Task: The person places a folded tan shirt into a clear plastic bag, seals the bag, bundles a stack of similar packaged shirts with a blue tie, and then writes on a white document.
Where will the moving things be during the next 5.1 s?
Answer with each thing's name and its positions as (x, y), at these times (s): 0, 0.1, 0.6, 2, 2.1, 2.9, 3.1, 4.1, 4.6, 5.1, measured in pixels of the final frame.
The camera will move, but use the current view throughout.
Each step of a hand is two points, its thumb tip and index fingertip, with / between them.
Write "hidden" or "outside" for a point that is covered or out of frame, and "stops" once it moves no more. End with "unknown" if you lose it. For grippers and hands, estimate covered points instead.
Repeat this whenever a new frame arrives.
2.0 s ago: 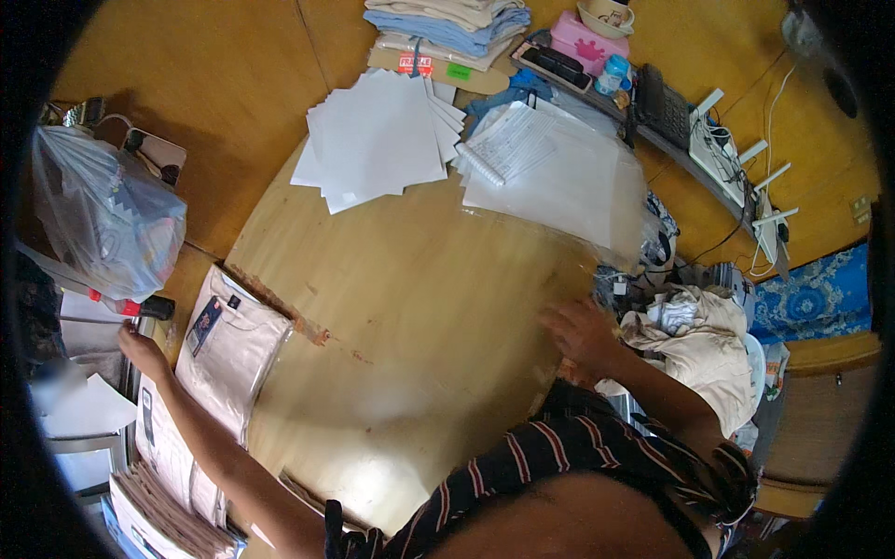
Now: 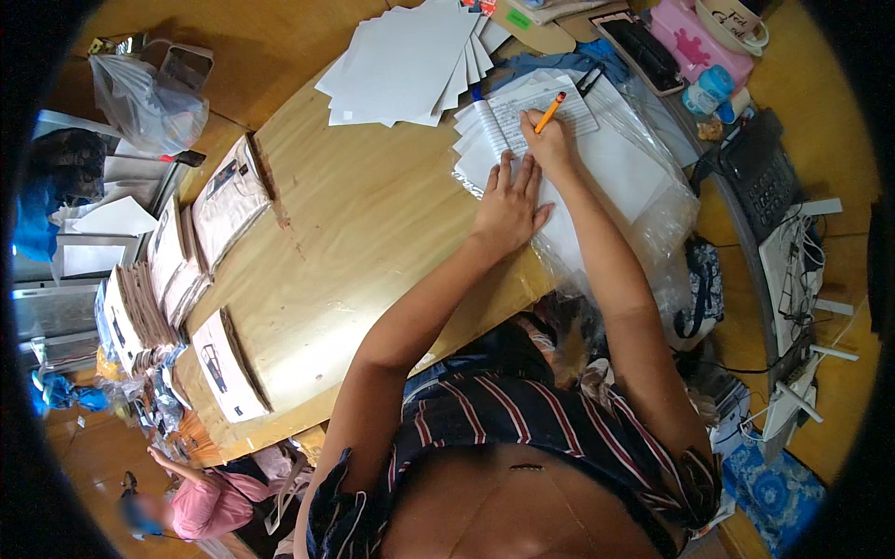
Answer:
orange pen: (550, 113) (558, 112) (590, 57) hidden hidden hidden hidden hidden hidden hidden
packaged tan shirt with two tags: (228, 366) (228, 366) (228, 366) (240, 361) (238, 363) (286, 143) (307, 108) (307, 126) stops
folded tan shirt with navy tag: (119, 324) (119, 324) (119, 324) (119, 324) (119, 324) (119, 324) (119, 324) (122, 318) (236, 352) (291, 337)
left hand: (550, 205)/(534, 163) (551, 206)/(535, 163) (532, 165)/(526, 139) (234, 393)/(222, 396) (241, 389)/(228, 391) (177, 365)/(172, 356) (143, 360)/(138, 355) (125, 362)/(123, 359) (260, 404)/(257, 403) (297, 412)/(282, 383)
right hand: (522, 114)/(530, 126) (522, 115)/(530, 128) (587, 84)/(605, 78) (267, 354)/(274, 342) (251, 357)/(259, 346) (262, 176)/(277, 134) (286, 136)/(309, 115) (129, 331)/(127, 321) (279, 376)/(276, 346) (201, 543)/(175, 533)

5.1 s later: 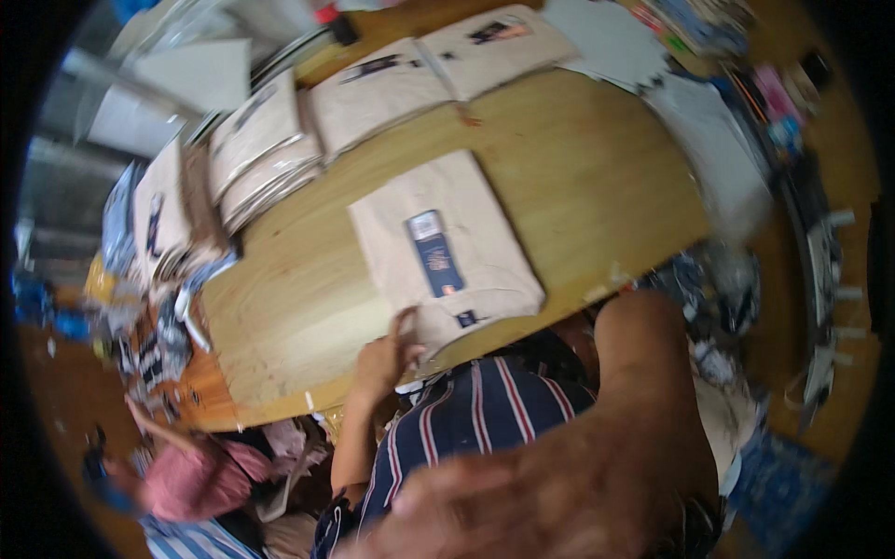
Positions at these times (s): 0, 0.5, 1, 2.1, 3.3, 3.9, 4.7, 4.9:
folded tan shirt with navy tag: (445, 252) (454, 245) (466, 239) (444, 249) stops
clear plastic bag: (717, 154) (717, 154) (714, 157) (559, 173) (567, 173) (561, 171) (586, 187) (586, 186)
white paper sheet: hidden (717, 149) (708, 145) (553, 149) (552, 149) (554, 149) (573, 160) (575, 160)
left hand: (427, 351)/(406, 313) (465, 319)/(436, 276) (527, 289)/(518, 243) (616, 234)/(624, 198) (616, 206)/(626, 190) (594, 219)/(601, 190) (617, 219)/(622, 190) (618, 217)/(622, 187)
right hand: outside (703, 178)/(721, 151) (722, 157)/(721, 164) (638, 219)/(637, 210) (653, 263)/(652, 253) (613, 225)/(607, 219) (640, 275)/(640, 263) (648, 284)/(648, 279)

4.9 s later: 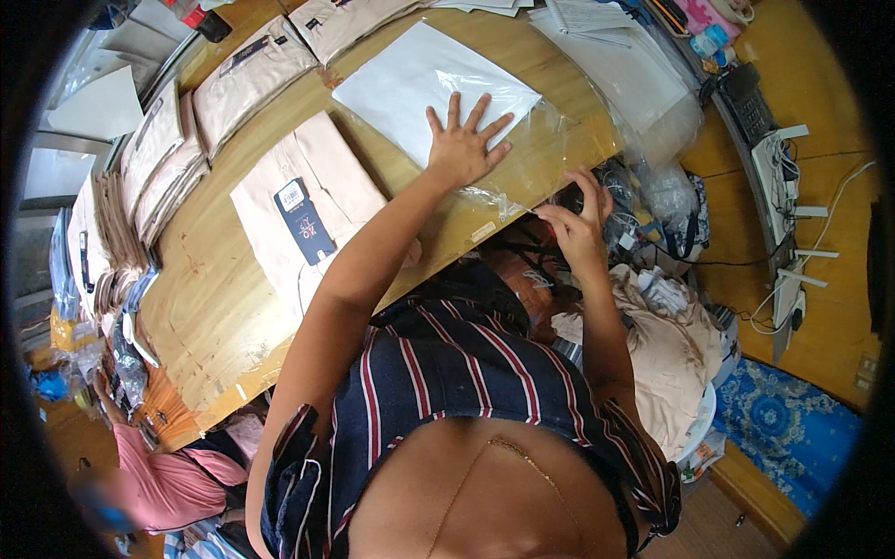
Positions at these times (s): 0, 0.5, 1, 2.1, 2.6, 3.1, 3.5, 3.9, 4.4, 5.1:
clear plastic bag: (459, 119) (510, 184) (518, 196) (287, 223) (239, 240) (287, 229) (281, 168) (231, 120) (153, 91) (202, 104)
white paper sheet: (434, 92) (495, 174) (500, 188) outside outside stops
left hand: (507, 146)/(509, 114) (551, 226)/(555, 193) (465, 150)/(424, 98) (225, 305)/(230, 308) (296, 228)/(278, 192) (274, 187)/(270, 171) (220, 111)/(216, 102) (122, 109)/(125, 97) (95, 128)/(82, 102) (143, 165)/(135, 143)
right hand: (549, 214)/(546, 208) (598, 231)/(593, 228) (625, 258)/(630, 249) (571, 37)/(594, 35) (274, 208)/(263, 155) (315, 103)/(306, 89) (303, 46)/(274, 53) (276, 8)/(253, 22) outside (283, 46)/(276, 48)

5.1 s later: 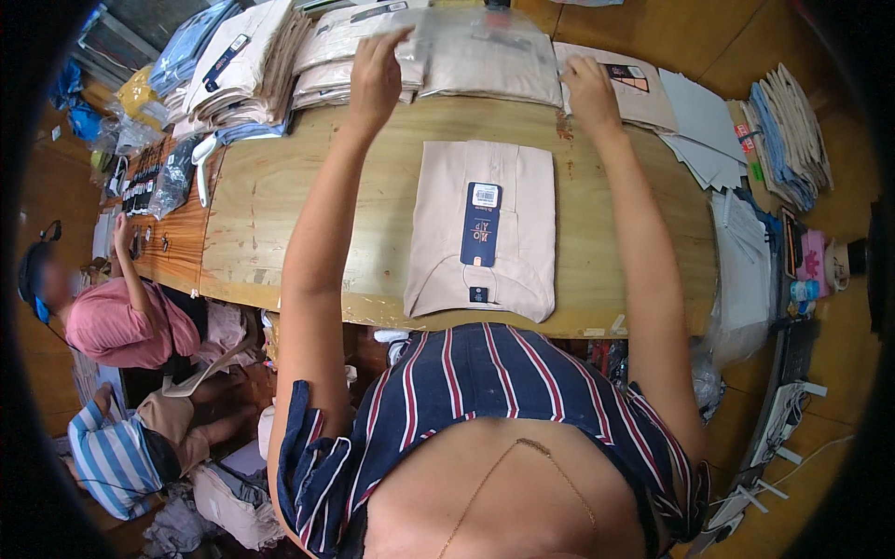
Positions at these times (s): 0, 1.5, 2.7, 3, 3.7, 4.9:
folded tan shirt with navy tag: (482, 231) (482, 231) (482, 231) (472, 248) (479, 248) (586, 214)
clear plastic bag: (482, 59) (493, 117) (477, 172) (473, 243) (500, 239) (581, 217)
left hand: (390, 48)/(409, 25) (430, 131)/(430, 130) (404, 267)/(404, 264) (398, 341)/(396, 345) (516, 175)/(510, 155) (510, 256)/(503, 256)
right hand: (567, 79)/(560, 75) (557, 144)/(549, 137) (555, 268)/(559, 265) (546, 323)/(551, 322) (580, 311)/(574, 294) (627, 293)/(620, 291)

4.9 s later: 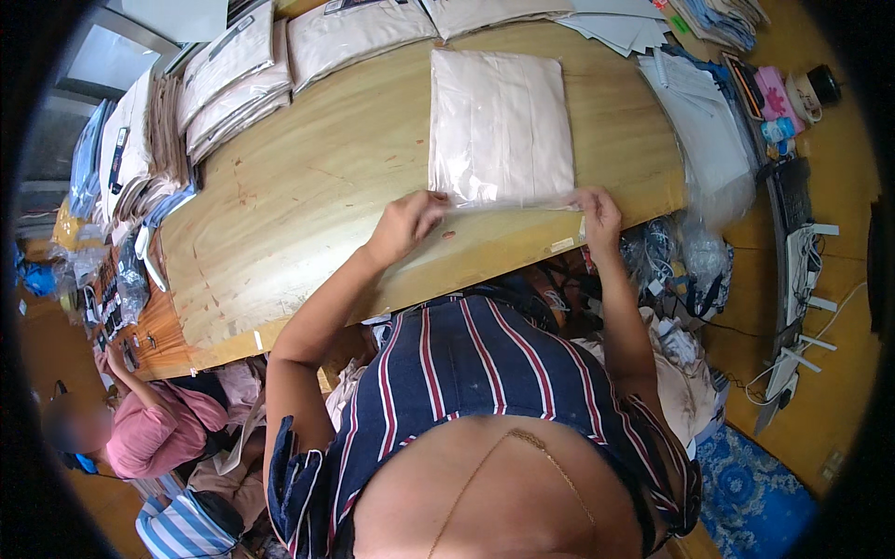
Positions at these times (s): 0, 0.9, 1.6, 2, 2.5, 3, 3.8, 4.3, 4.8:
folded tan shirt with navy tag: (501, 130) (501, 134) (495, 131) (497, 130) (494, 127) (495, 132) (511, 182) (500, 150) (499, 156)
clear plastic bag: (501, 134) (501, 134) (495, 131) (497, 130) (494, 127) (495, 132) (510, 183) (501, 150) (500, 156)
left hand: (441, 206)/(435, 207) (437, 151)/(432, 150) (433, 130)/(426, 139) (417, 139)/(410, 130) (485, 167)/(451, 126) (438, 210)/(433, 174) (440, 128)/(421, 116) (508, 167)/(495, 132) (510, 164)/(494, 131)
right hand: (585, 193)/(577, 194) (573, 151)/(573, 150) (568, 136)/(574, 138) (575, 138)/(581, 125) (536, 154)/(550, 132) (563, 206)/(571, 161) (569, 105)/(582, 95) (515, 138)/(526, 108) (515, 140)/(524, 109)

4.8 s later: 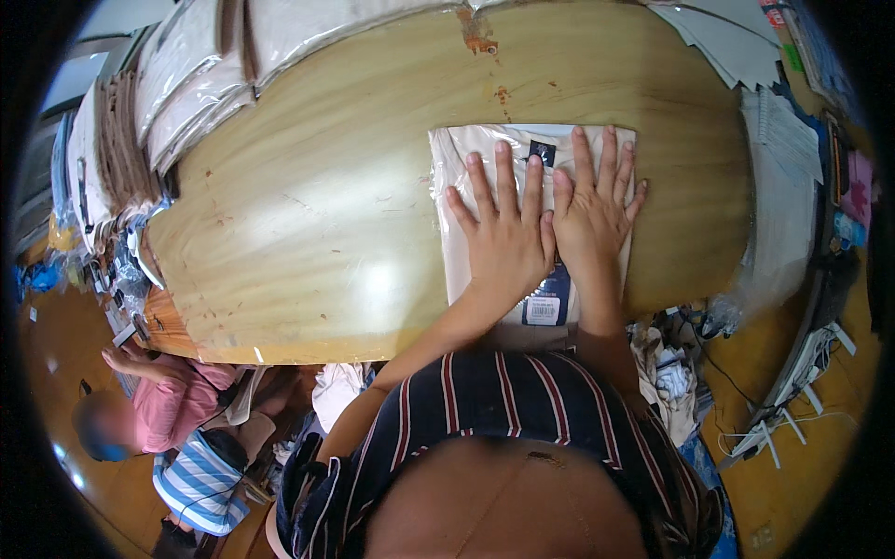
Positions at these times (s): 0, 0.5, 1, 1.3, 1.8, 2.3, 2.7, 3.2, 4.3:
folded tan shirt with navy tag: (531, 231) (539, 234) (514, 221) outside outside stops
clear plastic bag: (531, 231) (539, 234) (514, 221) outside outside stops
folded tan shirt with two tags: (87, 168) (87, 168) (87, 168) (87, 168) (114, 134) (108, 142) (103, 143) (174, 165) (404, 201)
left hand: (545, 213)/(531, 161) (454, 152)/(421, 131) (433, 281)/(411, 222) (157, 255)/(140, 230) (100, 212)/(104, 217) (96, 207)/(89, 208) (91, 212)/(84, 211) (156, 258)/(140, 254) (334, 303)/(327, 295)
right hand: (559, 174)/(580, 132) (612, 164)/(632, 143) (600, 183)/(596, 135) outside (142, 134)/(151, 127) (116, 155)/(123, 147) (96, 168)/(103, 159) (185, 203)/(192, 150) (796, 129)/(799, 125)

